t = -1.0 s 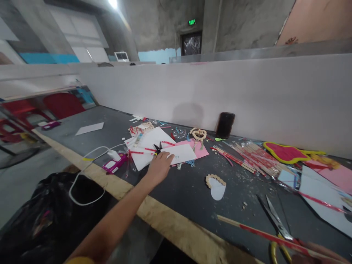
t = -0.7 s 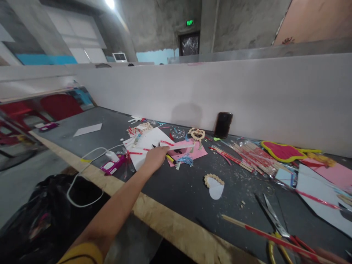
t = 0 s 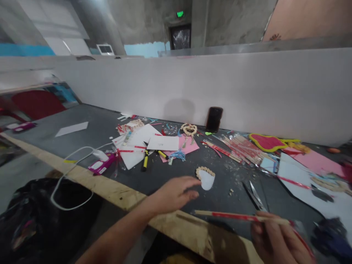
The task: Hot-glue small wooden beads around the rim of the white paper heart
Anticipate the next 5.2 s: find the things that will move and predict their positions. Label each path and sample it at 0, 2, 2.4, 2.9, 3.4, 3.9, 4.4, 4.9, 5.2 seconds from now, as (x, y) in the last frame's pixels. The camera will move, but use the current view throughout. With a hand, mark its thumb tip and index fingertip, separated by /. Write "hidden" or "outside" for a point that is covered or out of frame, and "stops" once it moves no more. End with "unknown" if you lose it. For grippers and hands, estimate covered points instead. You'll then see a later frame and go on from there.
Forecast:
scissors with red and yellow handles: (261, 207) (261, 207) (261, 207) (265, 220) (275, 235) (243, 230) (240, 232) (244, 234) (243, 235)
thin wooden stick: (242, 217) (260, 197) (206, 202) (204, 204) (216, 202) (217, 203) (218, 208) (208, 208) (217, 209)
clear and red plastic stick wrapper: (247, 218) (137, 156) (138, 160) stops
left hand: (192, 190)/(198, 182) (169, 160)/(169, 146) (202, 185)/(207, 192) (210, 201)/(214, 201) (221, 201)/(220, 206) (225, 205)/(226, 213) (226, 207)/(225, 220) (227, 207)/(227, 218) (234, 213)/(231, 224)
right hand: (259, 218)/(252, 214) (285, 235)/(286, 236) (245, 237)/(238, 231) (265, 228)/(270, 218) (261, 243)/(261, 218) (224, 256)/(234, 218) (232, 243)/(228, 216) (226, 252)/(232, 216) (232, 244)/(231, 217)

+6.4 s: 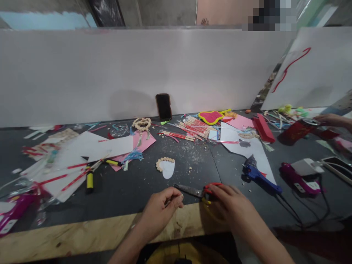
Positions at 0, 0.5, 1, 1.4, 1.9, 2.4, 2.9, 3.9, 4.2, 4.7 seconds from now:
scissors with red and yellow handles: (203, 195) (207, 198) (207, 198) (200, 193) (217, 179) (189, 200) (189, 204) (192, 203) (191, 202) (200, 186)
thin wooden stick: (172, 201) (162, 206) (159, 210) (166, 197) (163, 188) (165, 186) (166, 190) (168, 192) (167, 192) hidden
left hand: (181, 196)/(182, 203) (177, 197)/(180, 201) (172, 201)/(176, 203) (172, 195)/(175, 194) (166, 186)/(168, 188) (171, 182)/(173, 188) (173, 185)/(175, 192) (180, 193)/(176, 195) (179, 187)/(176, 192) (174, 184)/(172, 189)
right hand: (222, 197)/(212, 186) (250, 184)/(249, 188) (195, 168)/(192, 169) (211, 193)/(207, 187) (215, 191)/(217, 171) (186, 235)/(187, 190) (185, 226)/(182, 191) (188, 215)/(186, 189) (188, 206)/(186, 192) (202, 190)/(200, 177)

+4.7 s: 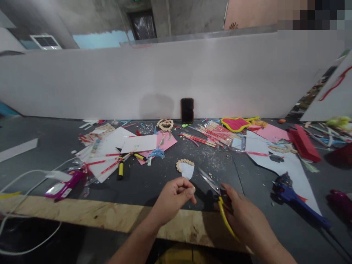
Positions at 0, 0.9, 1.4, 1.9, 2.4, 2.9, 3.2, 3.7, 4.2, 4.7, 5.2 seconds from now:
scissors with red and yellow handles: (221, 197) (240, 187) (240, 187) (240, 187) (240, 188) (223, 203) (215, 203) (216, 207) (214, 206) (215, 208) (218, 209)
thin wooden stick: hidden hidden (173, 150) (185, 169) (197, 186) (194, 181) (192, 185) (194, 187) (192, 188) (194, 191) (195, 190)
left hand: (196, 188)/(194, 193) (188, 140)/(186, 136) (198, 151)/(198, 152) (208, 173)/(210, 175) (202, 183)/(203, 183) (198, 179)/(198, 184) (198, 182)/(199, 188) (201, 187)/(201, 190) (200, 188)/(201, 191) (207, 191)/(204, 197) (207, 187)/(205, 195)
right hand: (223, 202)/(221, 187) (235, 201)/(232, 193) (234, 201)/(230, 194) (237, 201)/(233, 194) (242, 193)/(243, 185) (214, 231)/(219, 190) (209, 231)/(212, 193) (211, 219)/(209, 193) (212, 214)/(208, 196) (210, 214)/(209, 195) (212, 209)/(208, 206)

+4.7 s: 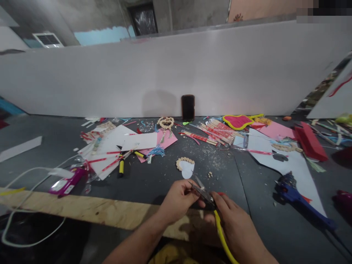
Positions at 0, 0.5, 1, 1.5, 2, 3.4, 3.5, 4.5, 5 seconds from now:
scissors with red and yellow handles: (215, 208) (217, 208) (223, 196) (224, 201) (233, 218) (216, 206) (216, 206) (220, 208) (240, 197)
thin wooden stick: (193, 191) (194, 189) (166, 185) (172, 179) (179, 169) (194, 189) (194, 189) hidden hidden
left hand: (205, 190)/(202, 197) (206, 186)/(204, 195) (200, 181)/(201, 183) (205, 186)/(204, 189) (206, 171)/(207, 174) (202, 189)/(205, 195) (203, 189)/(205, 192) (205, 191)/(203, 197) (175, 140)/(176, 142)
right hand: (210, 213)/(208, 194) (211, 209)/(207, 205) (225, 202)/(219, 186) (220, 217)/(220, 194) (246, 231)/(232, 209) (213, 207)/(210, 193) (212, 207)/(209, 194) (215, 211)/(214, 202) (238, 203)/(239, 189)

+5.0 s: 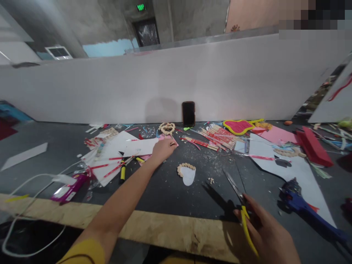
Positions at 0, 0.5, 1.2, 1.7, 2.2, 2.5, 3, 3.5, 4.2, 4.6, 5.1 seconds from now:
scissors with red and yellow handles: (243, 205) (239, 203) (243, 207) (246, 208) (220, 214) (217, 216) (220, 220) (224, 218) (225, 223) (231, 204) (232, 198)
thin wooden stick: hidden hidden (178, 172) (184, 181) (194, 194) (192, 197) (193, 200) (195, 199) (196, 200) (182, 207) (169, 201)
right hand: (241, 211)/(242, 197) (240, 214)/(241, 198) (242, 214)/(246, 199) (244, 216)/(249, 199) (214, 232)/(216, 204) (214, 230)/(212, 202) (219, 226)/(214, 208) (218, 231)/(217, 203) (218, 224)/(212, 214) (226, 208)/(229, 193) (226, 202)/(229, 191)

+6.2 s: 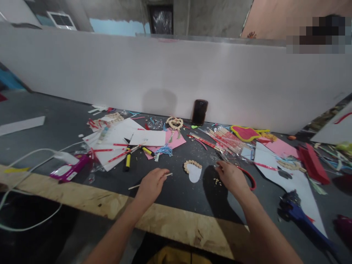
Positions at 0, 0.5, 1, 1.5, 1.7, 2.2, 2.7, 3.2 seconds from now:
thin wooden stick: (150, 181) (171, 178) (204, 193) (222, 205) (225, 209) (302, 201) outside outside
left hand: (164, 176)/(170, 173) (179, 177)/(183, 174) (202, 168)/(196, 158) (204, 175)/(203, 173) (205, 177)/(205, 174) (197, 189)/(197, 175) (175, 198)/(178, 191) (176, 199)/(180, 194)
right hand: (218, 167)/(219, 164) (220, 179)/(217, 180) (203, 213)/(196, 213) (219, 230)/(211, 232) (220, 235)/(211, 240) (281, 208)/(276, 203) outside/(340, 180) (259, 202)/(253, 195)

